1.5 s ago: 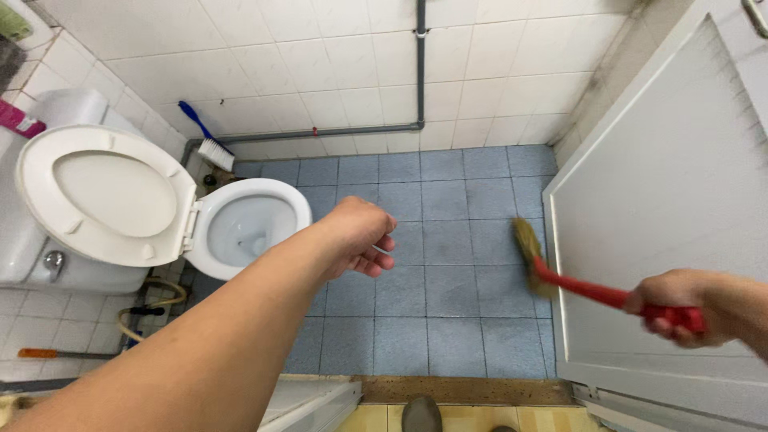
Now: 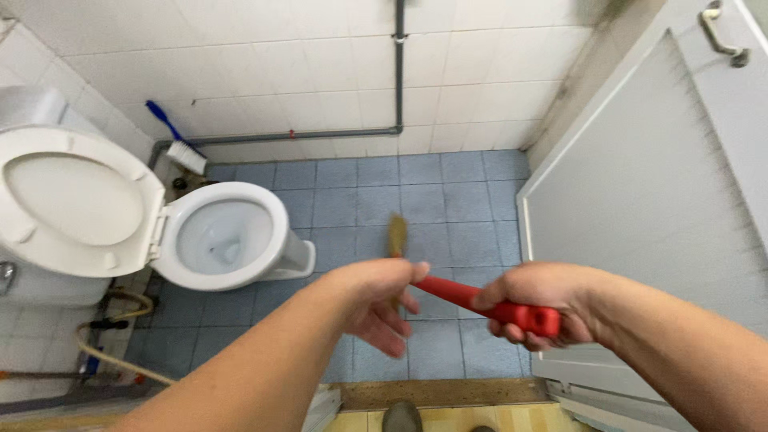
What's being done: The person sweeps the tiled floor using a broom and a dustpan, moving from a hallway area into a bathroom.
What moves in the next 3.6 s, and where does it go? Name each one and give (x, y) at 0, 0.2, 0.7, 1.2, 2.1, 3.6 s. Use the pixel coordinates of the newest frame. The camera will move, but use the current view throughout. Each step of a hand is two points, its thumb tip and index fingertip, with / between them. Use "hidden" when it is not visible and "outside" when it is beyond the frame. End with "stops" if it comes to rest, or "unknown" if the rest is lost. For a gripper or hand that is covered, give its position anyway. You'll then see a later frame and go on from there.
red-handled broom: (434, 287) (370, 258) (328, 320) (415, 311) (562, 241) (443, 305)
left hand: (419, 266)/(404, 308) (424, 270)/(421, 297) (342, 347)/(329, 349) (407, 337)/(395, 338) (491, 285)/(477, 280) (436, 336)/(429, 331)
right hand: (477, 302)/(486, 311) (441, 277)/(438, 302) (524, 311)/(520, 314) (544, 319)/(536, 320) (615, 307)/(600, 309) (613, 366)/(595, 357)

